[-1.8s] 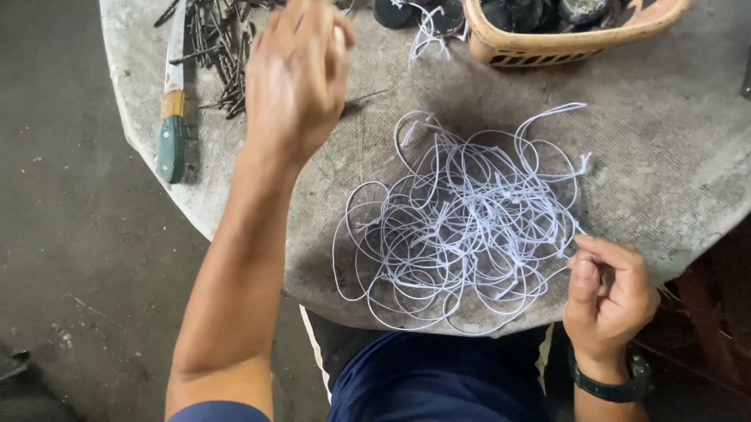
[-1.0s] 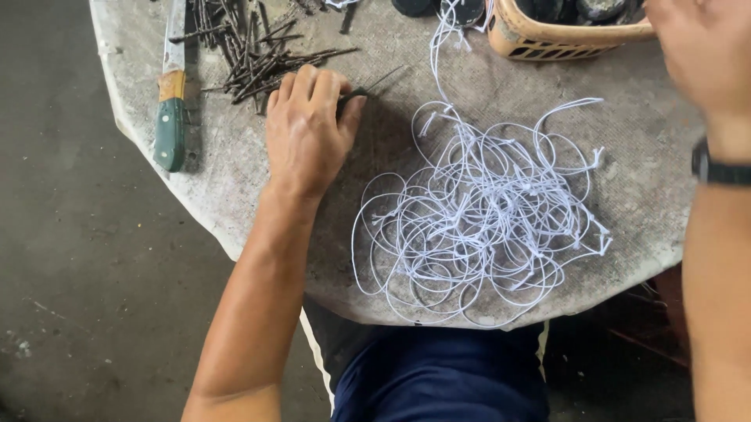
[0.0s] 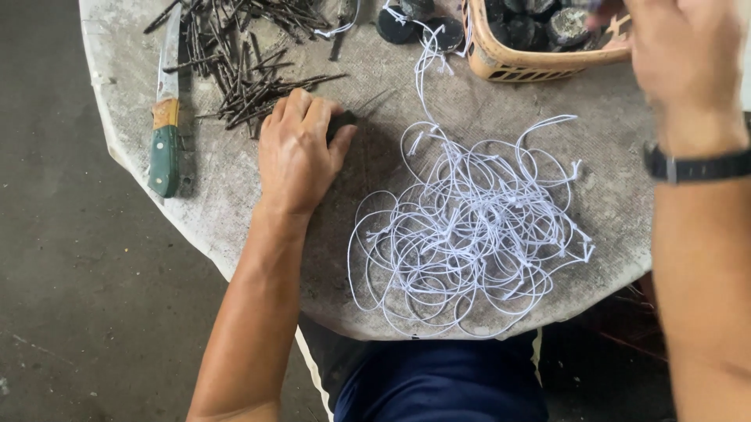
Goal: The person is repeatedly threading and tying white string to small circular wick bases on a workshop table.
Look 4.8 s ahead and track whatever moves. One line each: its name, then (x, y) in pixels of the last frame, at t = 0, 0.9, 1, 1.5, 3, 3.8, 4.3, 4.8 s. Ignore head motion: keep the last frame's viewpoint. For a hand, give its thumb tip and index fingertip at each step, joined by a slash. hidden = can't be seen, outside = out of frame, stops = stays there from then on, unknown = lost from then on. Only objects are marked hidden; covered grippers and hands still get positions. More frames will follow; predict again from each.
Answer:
awl with dark green handle: (343, 120) (436, 225) (438, 224) (444, 236) (444, 251) (336, 190) (328, 187) (309, 180)
dark round wick base with purple edge: (598, 9) (536, 181) (537, 184) (538, 193) (510, 222) (368, 140) (349, 140) (315, 129)
left hand: (352, 129)/(333, 113) (457, 240)/(496, 207) (460, 239)/(497, 206) (476, 240)/(506, 215) (462, 266)/(498, 226) (354, 185)/(358, 160) (338, 181)/(335, 155) (318, 174)/(308, 146)
right hand: outside (566, 194)/(555, 177) (567, 197)/(555, 180) (566, 211)/(565, 194) (521, 249)/(533, 238) (673, 195)/(667, 187) (573, 178)/(567, 174) (457, 241)/(437, 228)

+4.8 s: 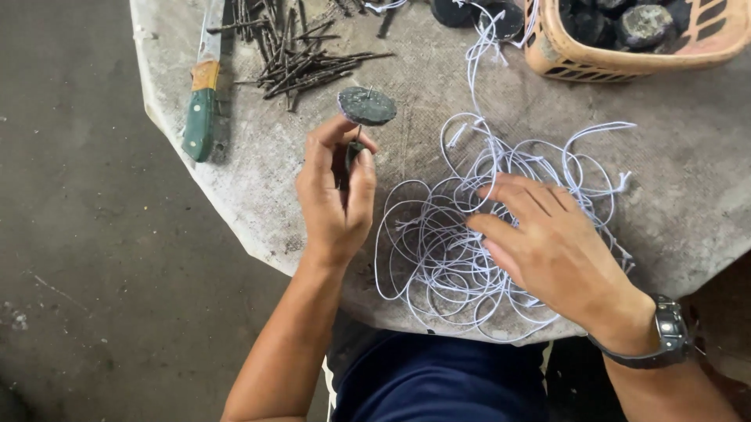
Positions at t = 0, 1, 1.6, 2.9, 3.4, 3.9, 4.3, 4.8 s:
awl with dark green handle: (350, 158) hidden hidden hidden hidden hidden (399, 278) (387, 251)
dark round wick base with purple edge: (366, 105) (484, 203) (572, 295) (528, 259) (560, 244) (561, 250) (569, 264) (560, 275)
knotted white string loop: hidden (679, 296) (620, 280) (559, 280) (582, 259) (614, 293) (626, 311) (612, 326)
left hand: (363, 154)/(357, 122) (446, 210)/(460, 197) (513, 289)/(567, 283) (507, 268)/(509, 258) (514, 274)/(529, 255) (508, 300)/(521, 278) (511, 283)/(510, 284) (507, 268)/(492, 271)
right hand: (494, 240)/(476, 224) outside outside (526, 287)/(552, 245) (578, 260)/(574, 228) (572, 265)/(584, 244) (580, 278)/(599, 259) (573, 294)/(587, 272)

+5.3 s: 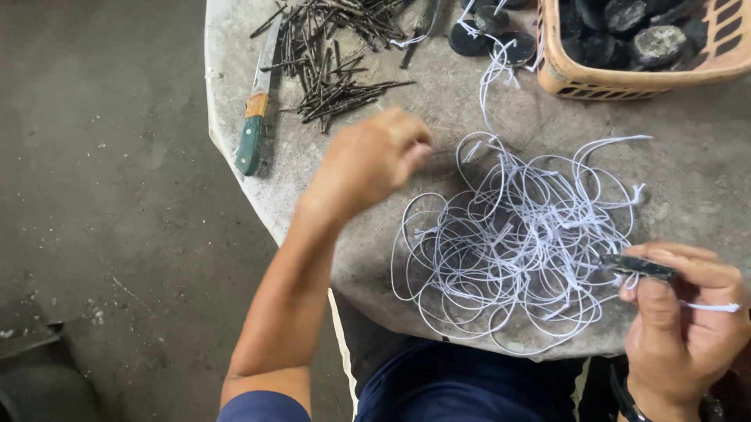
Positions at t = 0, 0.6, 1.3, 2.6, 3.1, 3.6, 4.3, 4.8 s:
awl with dark green handle: (400, 208) (400, 169) (400, 169) (400, 169) (400, 169) (400, 169) (400, 169) (392, 156)
dark round wick base with purple edge: (640, 267) (631, 271) (591, 247) (569, 266) (477, 227) (381, 54) (494, 48) (494, 48)
knotted white string loop: (704, 307) (699, 299) (657, 270) (647, 286) (563, 254) (487, 82) (473, 2) (473, 2)
short thin dark stick: hidden hidden (566, 254) (564, 264) (476, 224) hidden hidden hidden
left hand: (429, 146)/(430, 144) (332, 52)/(331, 56) (539, 255)/(549, 244) (548, 267)/(544, 267) (455, 223)/(474, 240) (361, 85)/(373, 101) (430, 49)/(408, 71) (415, 158)/(396, 151)
right hand: (651, 281)/(660, 265) (647, 275)/(641, 265) (611, 248)/(608, 229) (606, 287)/(579, 242) (600, 277)/(586, 259) (650, 272)/(680, 220) (674, 272)/(676, 239) (715, 39)/(714, 12)

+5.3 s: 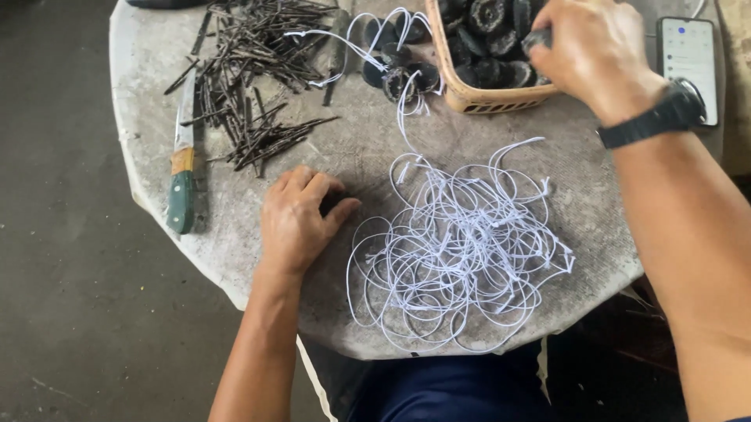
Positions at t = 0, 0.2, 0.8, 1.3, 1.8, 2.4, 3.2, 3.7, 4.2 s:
awl with dark green handle: (333, 198) (318, 190) (458, 245) (455, 253) (452, 260) (316, 237) stops
dark round wick base: (539, 42) (569, 64) (521, 206) (522, 223) (478, 240) (330, 201) stops
knotted white string loop: hidden hidden hidden hidden hidden hidden (519, 151) (632, 178) (629, 157)
left hand: (358, 199)/(335, 190) (338, 187)/(319, 183) (479, 252)/(503, 228) (477, 267)/(507, 228) (452, 269)/(466, 251) (328, 229)/(327, 213) stops
right hand: (529, 47)/(537, 28) (572, 61)/(576, 63) (536, 218)/(533, 189) (531, 246)/(551, 237) (519, 267)/(522, 242) (510, 213)/(503, 207) (528, 158)/(524, 145) (693, 99)/(647, 89) (714, 121)/(681, 97)

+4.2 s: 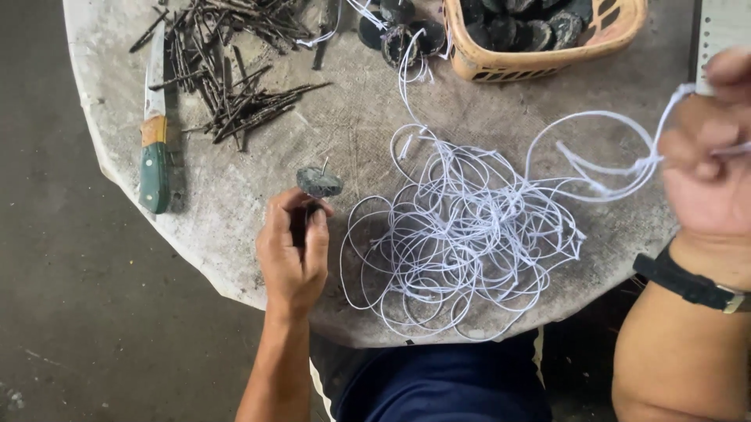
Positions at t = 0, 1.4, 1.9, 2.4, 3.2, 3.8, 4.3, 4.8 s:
awl with dark green handle: (300, 224) (320, 228) (318, 226) (318, 226) (319, 226) (428, 261) (440, 282) (419, 280)
dark round wick base: (318, 182) (345, 190) (343, 188) (342, 187) (345, 187) (466, 252) (487, 274) (458, 262)
tangled pile of white strings: (464, 237) (594, 169) (605, 161) stops
knotted white string loop: (657, 141) (600, 139) hidden hidden (496, 170) (586, 275) (552, 252) (553, 245)
left hand: (316, 215)/(312, 198) (340, 221)/(337, 205) (338, 221)/(335, 204) (338, 220)/(333, 204) (338, 220)/(337, 205) (439, 259)/(450, 247) (456, 281)/(474, 273) (446, 279)/(446, 273)
right hand: outside/(727, 70) (598, 141)/(584, 149) unknown

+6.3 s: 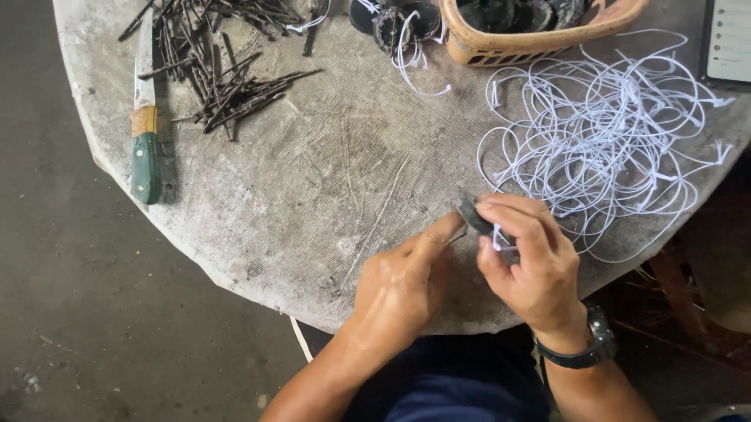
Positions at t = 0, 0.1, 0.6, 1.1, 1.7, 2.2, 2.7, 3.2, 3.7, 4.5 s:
awl with dark green handle: (451, 240) (431, 240) (343, 237) (345, 198) stops
dark round wick base: (474, 213) (481, 219) (482, 228) (448, 236) (468, 215) (471, 211) (475, 212) (460, 209) (458, 212) (468, 212)
knotted white string loop: (500, 238) (515, 233) (525, 246) (485, 251) (493, 222) (478, 238) stops
short thin dark stick: hidden hidden hidden hidden hidden (474, 226) (474, 225) (459, 218) (469, 216) (468, 219)
left hand: (440, 257)/(459, 219) (445, 260)/(462, 229) (396, 228)/(400, 221) (240, 57)/(237, 68) (357, 113)/(373, 106) (458, 233)/(456, 231) (454, 232)/(450, 233) (441, 215)/(434, 214) (455, 220)/(438, 226) (452, 225)/(437, 225)
right hand: (485, 231)/(488, 212) (497, 228)/(497, 210) (495, 237)/(498, 226) (458, 243)/(456, 227) (483, 215)/(479, 200) (488, 213)/(485, 204) (491, 214)/(488, 201) (482, 224)/(471, 193) (483, 224)/(471, 200) (485, 222)/(476, 206)

